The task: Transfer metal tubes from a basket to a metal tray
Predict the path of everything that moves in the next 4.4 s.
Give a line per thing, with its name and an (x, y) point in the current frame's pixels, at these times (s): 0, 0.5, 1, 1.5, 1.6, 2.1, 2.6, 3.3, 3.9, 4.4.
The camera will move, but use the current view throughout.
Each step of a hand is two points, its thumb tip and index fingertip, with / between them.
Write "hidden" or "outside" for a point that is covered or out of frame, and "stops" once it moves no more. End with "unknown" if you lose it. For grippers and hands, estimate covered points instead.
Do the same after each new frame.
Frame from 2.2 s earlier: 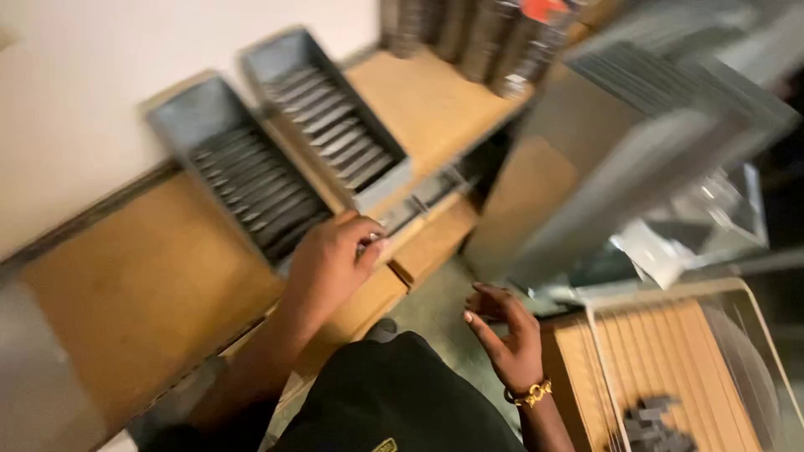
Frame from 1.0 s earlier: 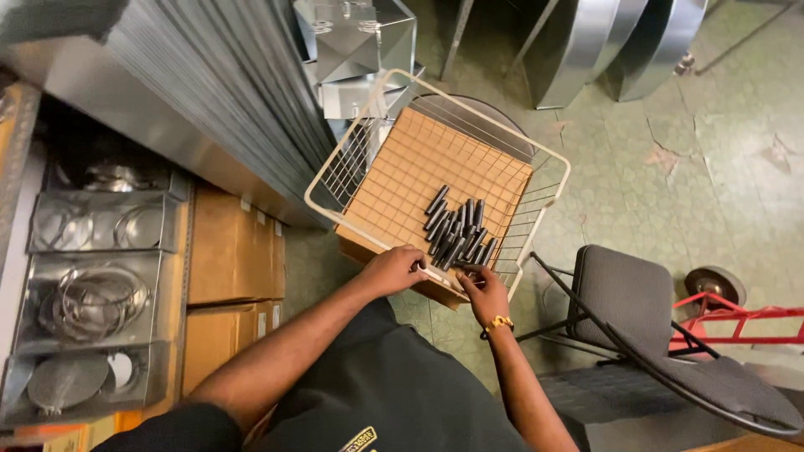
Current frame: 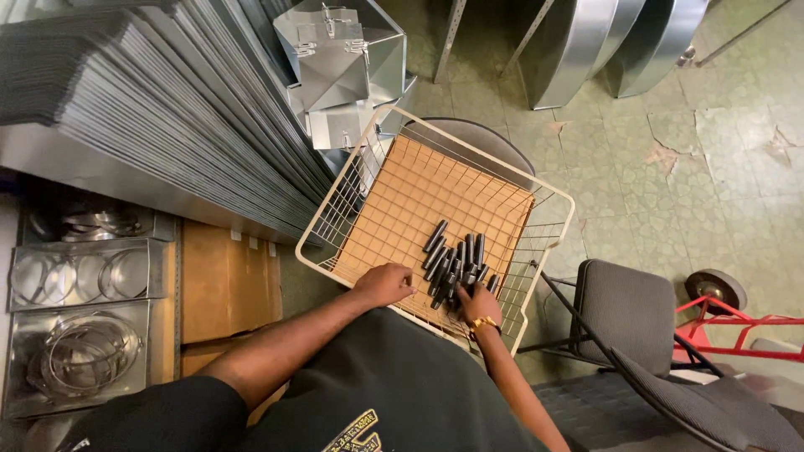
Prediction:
dark metal tube: (469, 281) (424, 323) (190, 420) outside outside hidden hidden hidden hidden hidden
left hand: (411, 291)/(404, 288) (415, 342)/(412, 314) (214, 427)/(200, 398) outside outside outside outside (387, 343)/(384, 331) (392, 286)/(377, 286) (398, 287)/(384, 287)
right hand: (452, 292)/(465, 298) (414, 338)/(432, 329) (298, 419)/(278, 372) (133, 441)/(93, 410) (100, 442)/(60, 410) (55, 425)/(22, 389) (184, 420)/(182, 374) (441, 356)/(453, 341) (467, 317)/(468, 304) (477, 311)/(475, 309)

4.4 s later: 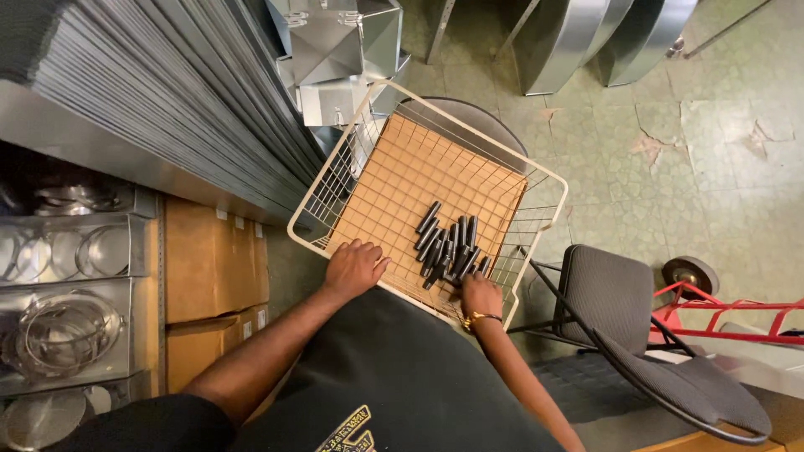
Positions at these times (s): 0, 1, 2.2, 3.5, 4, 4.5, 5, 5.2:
dark metal tube: (457, 296) (312, 359) outside hidden hidden hidden hidden hidden
left hand: (389, 263)/(374, 262) (313, 388)/(298, 356) outside (303, 326)/(298, 319) (350, 257)/(347, 253) (338, 239)/(316, 241) stops
right hand: (466, 288)/(464, 287) (321, 371)/(310, 357) (90, 334)/(60, 298) (405, 339)/(405, 311) (429, 287)/(438, 283) (412, 276)/(421, 280) (411, 268)/(420, 274) (415, 262)/(423, 277)

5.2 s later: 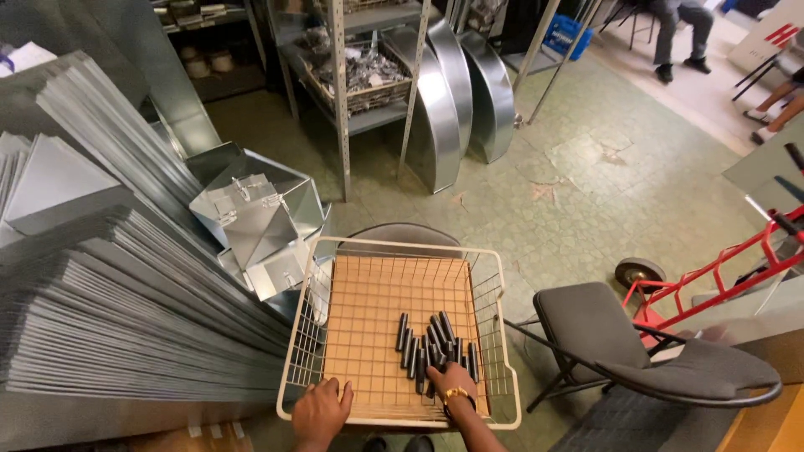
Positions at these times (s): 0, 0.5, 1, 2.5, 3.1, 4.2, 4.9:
dark metal tube: (438, 360) (438, 369) (443, 420) outside hidden hidden hidden
left hand: (351, 383)/(336, 396) (385, 396)/(374, 369) (430, 433)/(440, 414) outside outside outside (377, 392)/(355, 399)
right hand: (428, 371)/(441, 382) (431, 377)/(440, 382) (436, 429)/(459, 435) outside outside (483, 441)/(491, 425) (450, 389)/(463, 397)

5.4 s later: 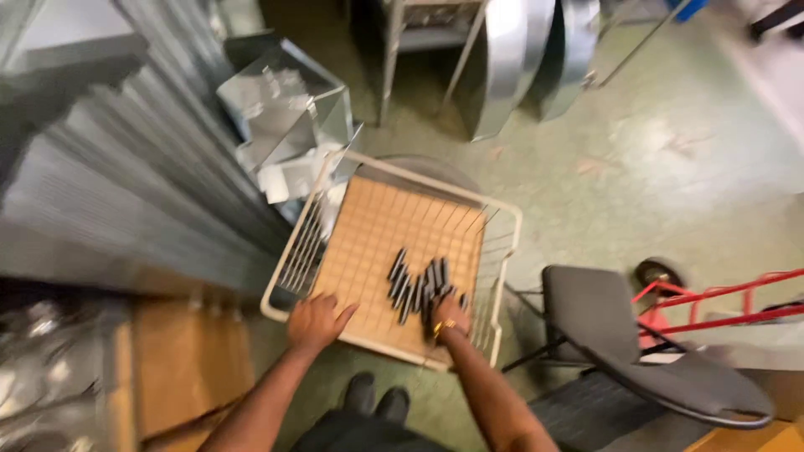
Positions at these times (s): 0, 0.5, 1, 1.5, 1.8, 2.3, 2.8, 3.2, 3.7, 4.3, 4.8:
dark metal tube: hidden (446, 295) (424, 344) outside outside outside outside hidden hidden hidden hidden
left hand: (358, 305)/(335, 307) (358, 304)/(332, 308) (376, 320)/(374, 301) outside outside outside outside outside outside (370, 336)/(366, 331) (373, 300)/(360, 301)
right hand: (439, 296)/(447, 305) (438, 298)/(449, 305) (427, 339)/(429, 352) outside outside outside outside outside outside/(206, 427) (415, 345)/(429, 327) (412, 350)/(426, 343)

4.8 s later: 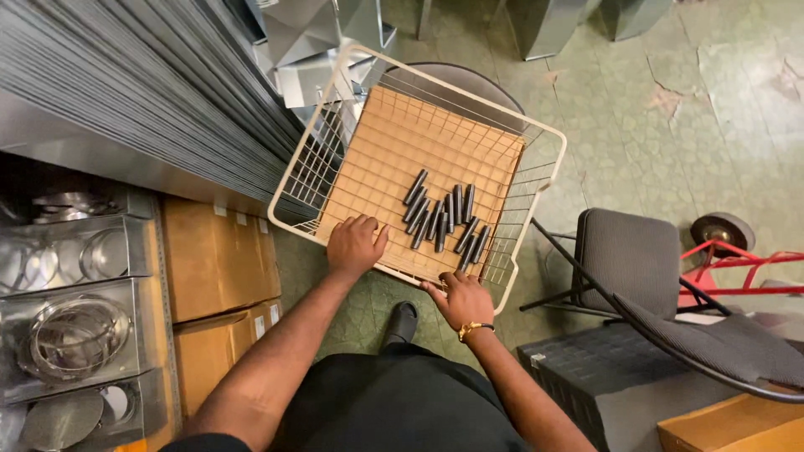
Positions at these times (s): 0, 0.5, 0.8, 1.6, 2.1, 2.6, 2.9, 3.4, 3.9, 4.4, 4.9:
dark metal tube: (441, 231) (441, 231) (442, 227) (389, 275) (135, 432) outside hidden hidden hidden hidden hidden
left hand: (391, 230)/(377, 231) (388, 229)/(373, 234) (389, 230)/(375, 235) (382, 286)/(380, 247) outside/(100, 440) outside outside outside outside (350, 331)/(352, 321) (405, 233)/(398, 234)
right hand: (426, 285)/(442, 280) (428, 245)/(447, 246) (434, 243)/(447, 246) (394, 295)/(394, 288) (205, 412)/(183, 366) (96, 440)/(54, 421) (63, 448)/(26, 429) (120, 401)/(95, 380) (302, 340)/(294, 311) (419, 266)/(434, 261) (425, 265)/(440, 267)

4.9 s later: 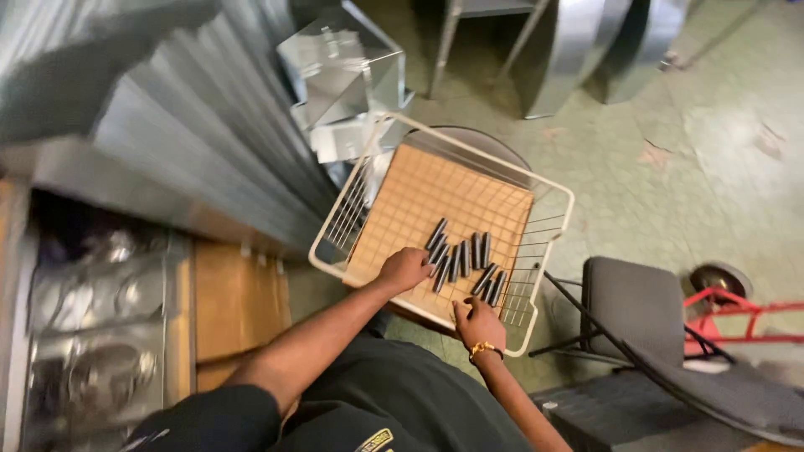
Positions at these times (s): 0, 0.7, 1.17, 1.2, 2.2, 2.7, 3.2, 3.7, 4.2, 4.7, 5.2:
dark metal tube: (436, 232) (442, 232) (435, 250) (433, 250) outside outside hidden hidden hidden hidden hidden
left hand: (435, 271)/(428, 272) (443, 239)/(434, 237) (432, 252)/(430, 257) (430, 254)/(429, 259) outside outside outside outside (253, 408)/(272, 387) (399, 314)/(400, 312) (394, 268)/(379, 261)
right hand: (453, 301)/(465, 304) (458, 306)/(469, 307) (458, 306)/(468, 307) (458, 306)/(468, 306) (305, 353)/(301, 325) (120, 450)/(107, 402) (123, 440)/(116, 391) (204, 412)/(194, 370) (361, 389)/(365, 351) (469, 312)/(478, 310) (474, 312)/(484, 322)

